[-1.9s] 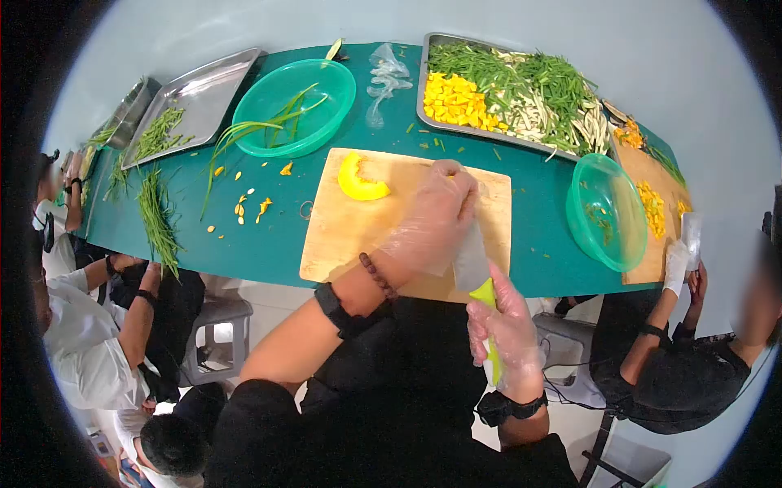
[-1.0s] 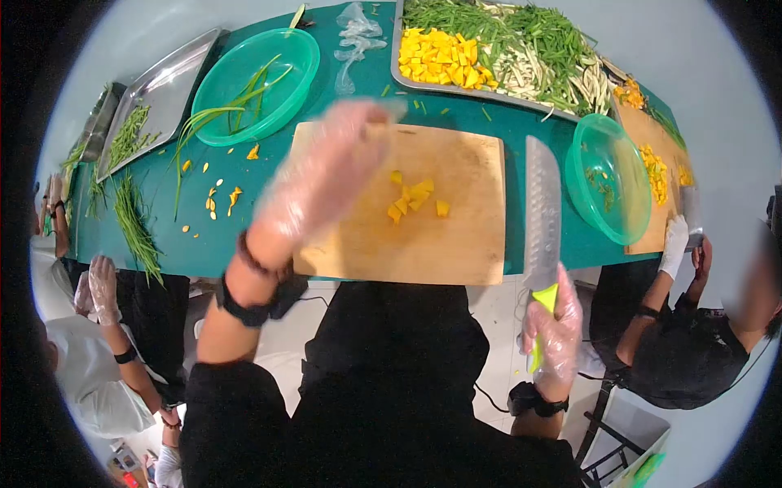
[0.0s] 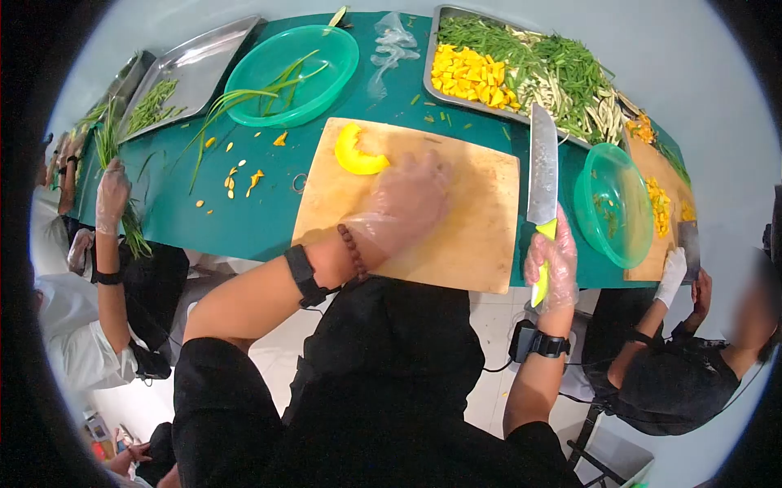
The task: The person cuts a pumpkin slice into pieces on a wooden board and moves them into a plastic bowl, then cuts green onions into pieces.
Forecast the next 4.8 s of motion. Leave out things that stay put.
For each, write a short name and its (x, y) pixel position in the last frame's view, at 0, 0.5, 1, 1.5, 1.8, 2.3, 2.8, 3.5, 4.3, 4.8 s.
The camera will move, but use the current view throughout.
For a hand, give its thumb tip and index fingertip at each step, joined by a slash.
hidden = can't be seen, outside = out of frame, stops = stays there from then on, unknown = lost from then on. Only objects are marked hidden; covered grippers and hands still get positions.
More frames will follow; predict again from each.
curved pumpkin slice: (352, 157) (352, 157) (352, 157) (352, 157) (352, 157) (352, 157) (352, 157) (352, 157) (369, 155) (363, 142)
handful of pumpkin chunks: hidden hidden (449, 215) (413, 188) (332, 179) (382, 151) hidden hidden hidden hidden
left hand: (437, 192)/(437, 174) (436, 207)/(432, 199) (440, 220)/(440, 193) (417, 190)/(404, 174) (342, 138)/(351, 154) (392, 119)/(394, 130) (498, 2)/(473, 14) (317, 184)/(312, 164) (355, 173)/(363, 155) (348, 137)/(368, 105)

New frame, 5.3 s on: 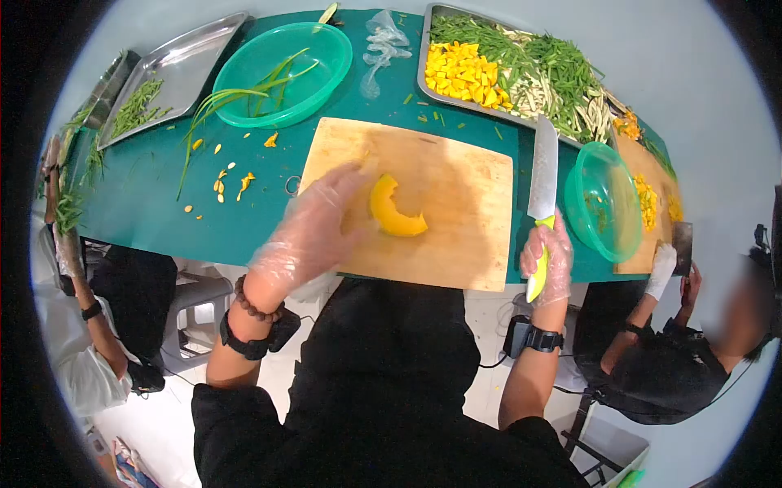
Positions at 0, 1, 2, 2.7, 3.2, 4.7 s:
kitchen knife with lime-green handle: (542, 203) (466, 243) (471, 261) (446, 219) (465, 235) (464, 235)
curved pumpkin slice: (390, 216) (413, 237) (412, 231) (411, 237) (404, 222) (409, 218)
left hand: (365, 217)/(366, 170) (418, 250)/(398, 202) (411, 248)/(397, 201) (415, 254)/(399, 202) (398, 248)/(389, 201) (410, 239)/(402, 200)
right hand: (544, 224)/(543, 204) (475, 278)/(486, 275) (474, 291)/(489, 292) (457, 247)/(472, 255) (466, 264)/(477, 263) (463, 263)/(475, 265)

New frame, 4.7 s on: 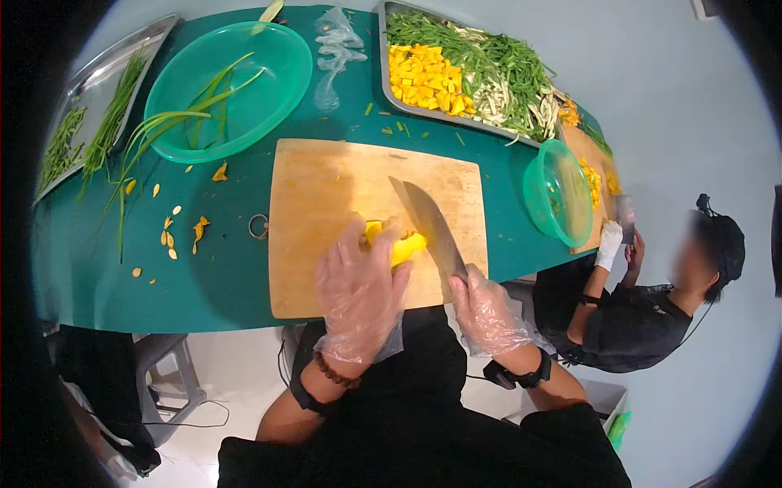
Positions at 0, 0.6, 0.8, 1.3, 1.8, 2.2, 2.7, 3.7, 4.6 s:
kitchen knife with lime-green handle: (447, 251) (437, 252) (434, 251) (428, 243) (436, 230) (428, 246) (427, 262) (433, 263) (426, 259)
curved pumpkin slice: (398, 246) (393, 244) (394, 245) (400, 241) (401, 249) (392, 241) (385, 235) stops
left hand: (402, 268)/(391, 230) (400, 264)/(385, 229) (400, 264)/(385, 228) (402, 262)/(387, 231) (391, 267)/(393, 235) (374, 257)/(374, 244) (371, 259)/(372, 252) (378, 252)/(379, 208) (377, 248)/(372, 213)
right hand: (453, 280)/(461, 278) (447, 281)/(458, 279) (447, 282)/(458, 276) (440, 273)/(448, 270) (439, 260)/(444, 254) (442, 275)/(446, 269) (447, 296)/(454, 288) (445, 292)/(452, 291) (445, 294)/(445, 289)

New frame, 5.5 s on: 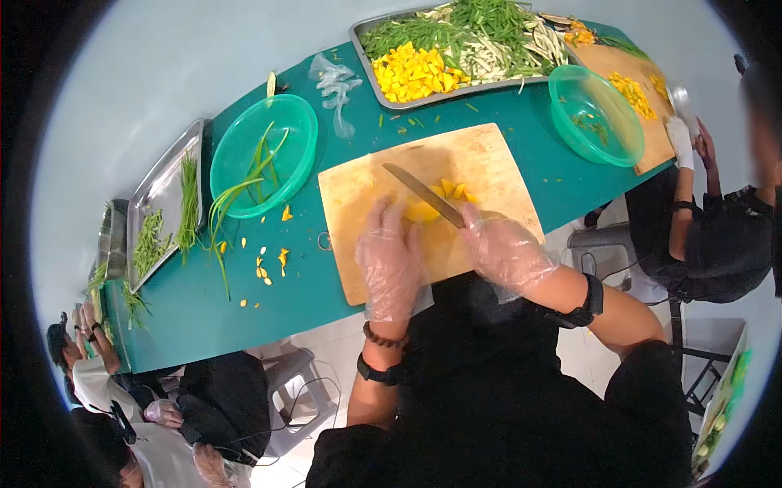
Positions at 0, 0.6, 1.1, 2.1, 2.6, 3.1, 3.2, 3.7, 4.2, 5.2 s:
kitchen knife with lime-green handle: (442, 206) (460, 219) (463, 220) (446, 206) (453, 215) (431, 190) (434, 193) (441, 204) (435, 204) (461, 220)
left hand: (410, 228)/(401, 205) (407, 228)/(399, 209) (407, 231)/(400, 211) (409, 229)/(397, 210) (410, 227)/(402, 210) (404, 226)/(399, 210) (401, 225)/(393, 210) (394, 216)/(385, 204) (399, 215)/(392, 199) (424, 229)/(407, 213)
right hand: (464, 232)/(465, 207) (491, 247)/(491, 234) (491, 242)/(499, 237) (464, 228)/(472, 219) (484, 238)/(479, 222) (452, 214)/(458, 200) (455, 216)/(464, 204) (465, 227)/(468, 212) (457, 226)/(467, 216) (483, 246)/(493, 240)

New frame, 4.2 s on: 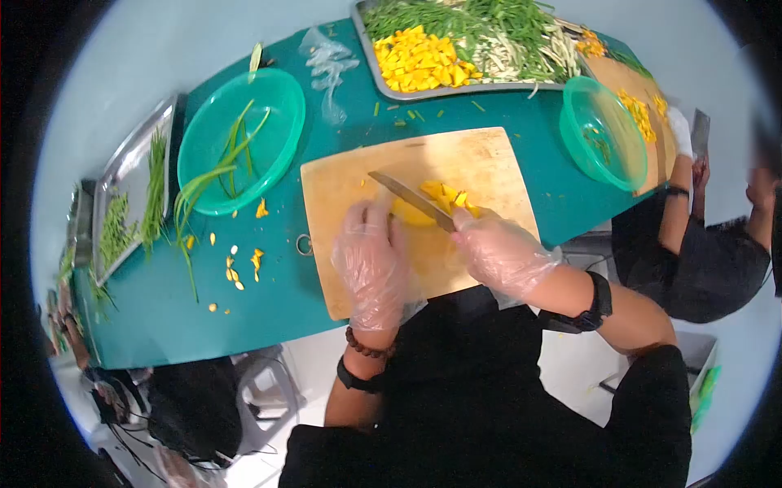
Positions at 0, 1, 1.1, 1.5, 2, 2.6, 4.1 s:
kitchen knife with lime-green handle: (434, 212) (462, 234) (460, 237) (432, 215) (448, 224) (446, 229) (411, 207)
curved pumpkin slice: (411, 212) (416, 232) (414, 232) (414, 228) (411, 224) stops
left hand: (393, 223)/(387, 204) (421, 241)/(404, 221) (420, 240)/(403, 223) (416, 244)/(401, 226) (400, 241)/(392, 220) (405, 240)/(399, 218) (398, 239)/(390, 236)
right hand: (457, 240)/(467, 229) (484, 264)/(494, 258) (484, 264)/(494, 260) (456, 244)/(468, 236) (466, 256)/(477, 244) (471, 258)/(482, 254) (429, 235)/(436, 231)

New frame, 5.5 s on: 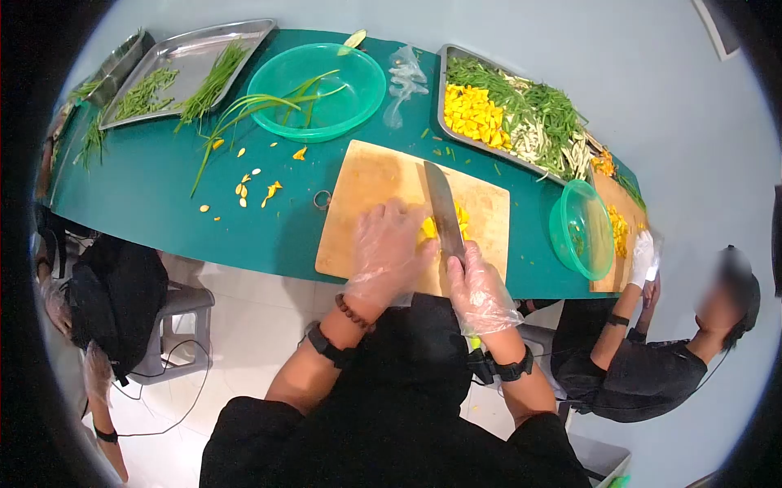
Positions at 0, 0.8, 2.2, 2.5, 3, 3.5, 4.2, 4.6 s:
kitchen knife with lime-green handle: (450, 234) (439, 237) (435, 232) (435, 241) (428, 237) (472, 252) (495, 261) (506, 282)
left hand: (429, 242)/(423, 215) (413, 239)/(404, 233) (404, 229)/(400, 221) (406, 228)/(402, 223) (407, 230)/(403, 225) (420, 238)/(414, 229) (380, 220)/(383, 216) (413, 234)/(419, 221)
right hand: (453, 260)/(457, 248) (446, 265)/(454, 258) (444, 264)/(450, 259) (444, 275)/(450, 274) (436, 269)/(442, 267) (472, 281)/(482, 263) (497, 298)/(509, 258) (509, 330)/(519, 297)

